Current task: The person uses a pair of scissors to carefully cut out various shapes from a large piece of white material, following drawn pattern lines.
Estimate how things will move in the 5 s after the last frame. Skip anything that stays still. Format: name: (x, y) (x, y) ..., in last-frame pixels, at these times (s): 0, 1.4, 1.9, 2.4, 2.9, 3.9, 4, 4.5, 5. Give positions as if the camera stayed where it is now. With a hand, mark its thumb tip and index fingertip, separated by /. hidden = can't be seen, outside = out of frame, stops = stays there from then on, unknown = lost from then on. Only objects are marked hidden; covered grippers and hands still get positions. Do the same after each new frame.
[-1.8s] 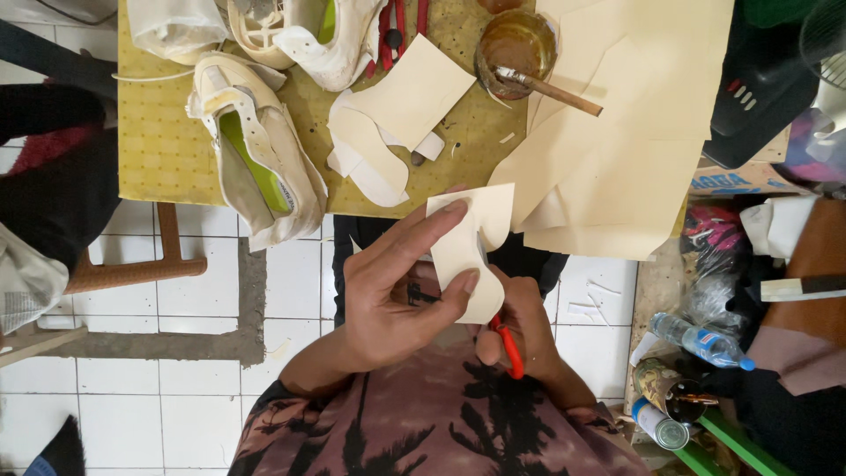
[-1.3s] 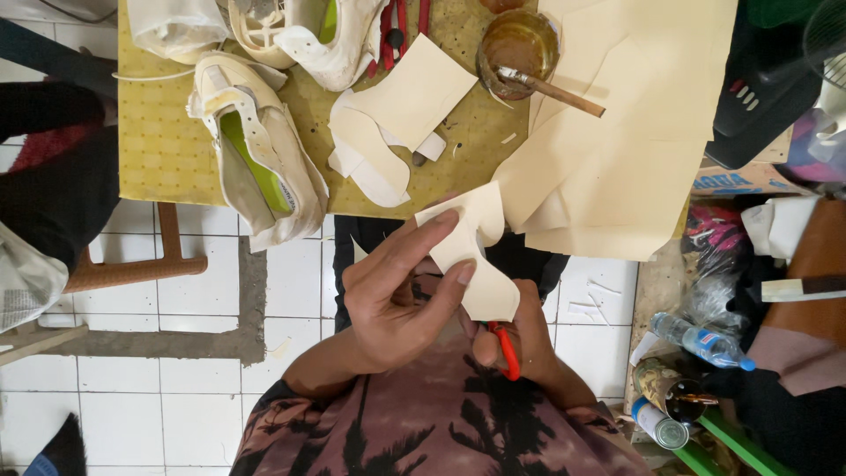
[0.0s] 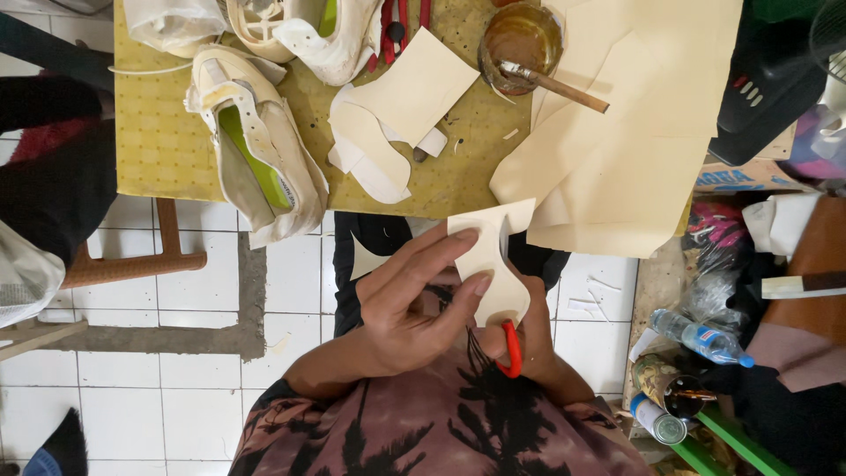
scissors with red and green handles: (506, 315) (500, 283) (499, 282) (495, 283) (490, 283) (523, 266) (514, 255) (407, 87) (415, 28)
small curved cream cutout: (486, 267) (467, 255) (459, 255) (450, 257) (443, 259) (466, 290) (463, 278) (376, 131) (362, 136)
four-sided cream sheet with pattern lines: (416, 85) (416, 85) (416, 85) (416, 85) (416, 85) (416, 85) (416, 85) (416, 85) (404, 97)
left hand: (485, 281)/(465, 249) (453, 279)/(463, 243) (442, 278)/(467, 244) (428, 279)/(463, 247) (412, 286)/(459, 253) (457, 286)/(461, 236) (439, 281)/(435, 232) (356, 259)/(357, 245) (347, 254)/(331, 238)
right hand: (496, 347)/(473, 294) (494, 332)/(479, 302) (506, 349)/(478, 306) (502, 353)/(478, 313) (498, 355)/(473, 305) (479, 289)/(503, 272) (471, 275)/(493, 263) (393, 133)/(411, 112) (446, 68)/(430, 36)

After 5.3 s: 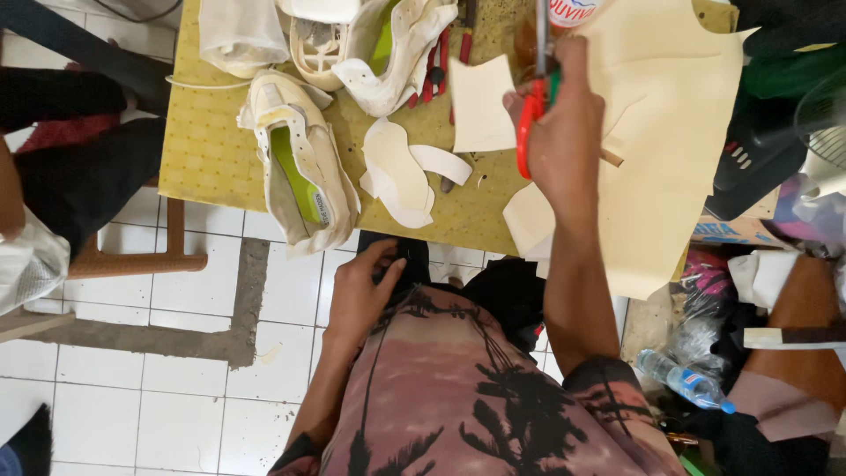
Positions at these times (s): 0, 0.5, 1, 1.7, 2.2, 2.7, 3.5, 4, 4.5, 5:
scissors with red and green handles: (542, 73) (624, 260) (585, 280) (546, 273) (592, 267) (537, 265) (525, 271) (533, 281) stops
four-sided cream sheet with pattern lines: (484, 104) (488, 240) (465, 228) (490, 239) (488, 217) (426, 219) (419, 234) (429, 238) (438, 237) (423, 218)
left hand: (403, 270)/(398, 251) (501, 295)/(519, 212) (483, 241)/(476, 229) (520, 252)/(506, 221) (518, 250)/(485, 170) (492, 261)/(471, 208) (500, 266)/(433, 191) (497, 286)/(462, 199) (502, 290)/(475, 207) (466, 286)/(431, 212)
right hand: (511, 102)/(540, 70) (552, 273)/(598, 257) (541, 301)/(563, 259) (525, 335)/(522, 268) (536, 295)/(569, 259) (518, 325)/(512, 246) (513, 319)/(494, 259) (523, 338)/(502, 291) (525, 331)/(502, 292) (523, 341)/(503, 303)

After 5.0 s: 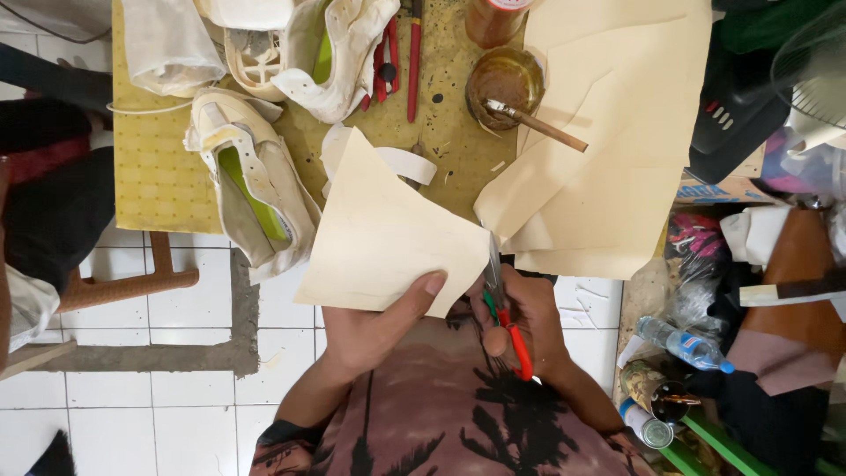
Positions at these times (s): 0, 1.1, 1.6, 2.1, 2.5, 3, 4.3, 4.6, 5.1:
scissors with red and green handles: (497, 291) (492, 292) (488, 295) (483, 298) (486, 300) (484, 301) (484, 303) (487, 306) (494, 313)
four-sided cream sheet with pattern lines: (389, 235) (392, 229) (381, 219) (380, 212) (400, 206) (387, 207) (395, 216) (412, 228) (421, 234)
left hand: (438, 303)/(392, 233) (446, 293)/(378, 239) (444, 282)/(359, 234) (420, 259)/(245, 282) (435, 282)/(406, 229) (423, 278)/(389, 215) (426, 286)/(397, 219) (431, 278)/(408, 232) (442, 287)/(415, 247)
right hand: (494, 362)/(477, 315) (488, 358)/(460, 304) (480, 365)/(460, 312) (484, 365)/(464, 322) (490, 365)/(466, 315) (483, 368)/(466, 318) (485, 365)/(465, 317) (486, 369)/(473, 324) (490, 373)/(486, 345)

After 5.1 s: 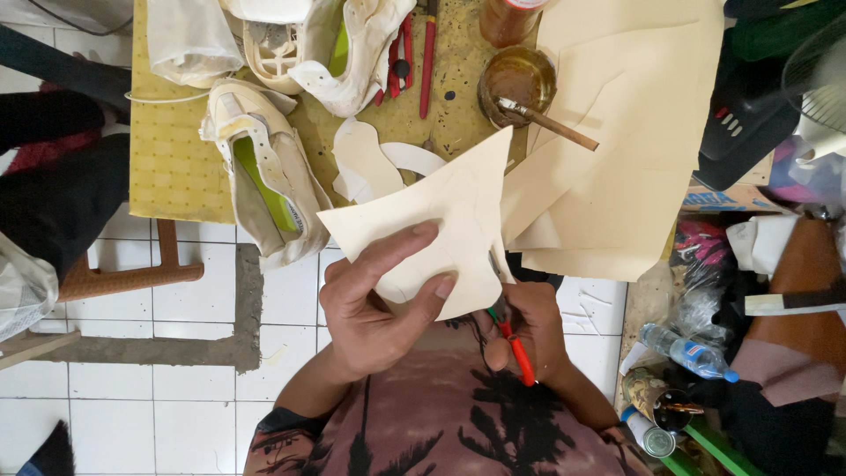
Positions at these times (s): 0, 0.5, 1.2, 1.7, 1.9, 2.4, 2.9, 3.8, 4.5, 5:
scissors with red and green handles: (502, 311) (507, 319) (509, 315) (508, 309) (506, 305) (508, 305) (515, 316) (524, 328) (517, 301) (510, 295)
four-sided cream sheet with pattern lines: (434, 230) (437, 239) (443, 247) (442, 250) (441, 255) (444, 263) (459, 262) (476, 276) (455, 277) (431, 274)
left hand: (452, 283)/(427, 242) (460, 292)/(422, 250) (464, 298)/(433, 253) (460, 300)/(439, 253) (456, 302)/(440, 252) (457, 307)/(453, 257) (471, 304)/(461, 261) (485, 306)/(488, 265) (457, 312)/(474, 272) (428, 312)/(448, 268)
right hand: (499, 369)/(493, 343) (501, 369)/(483, 331) (507, 367)/(490, 339) (504, 360)/(494, 342) (510, 370)/(498, 336) (508, 367)/(500, 336) (499, 367)/(479, 325) (498, 350)/(491, 321) (506, 360)/(503, 323) (497, 355)/(486, 325)

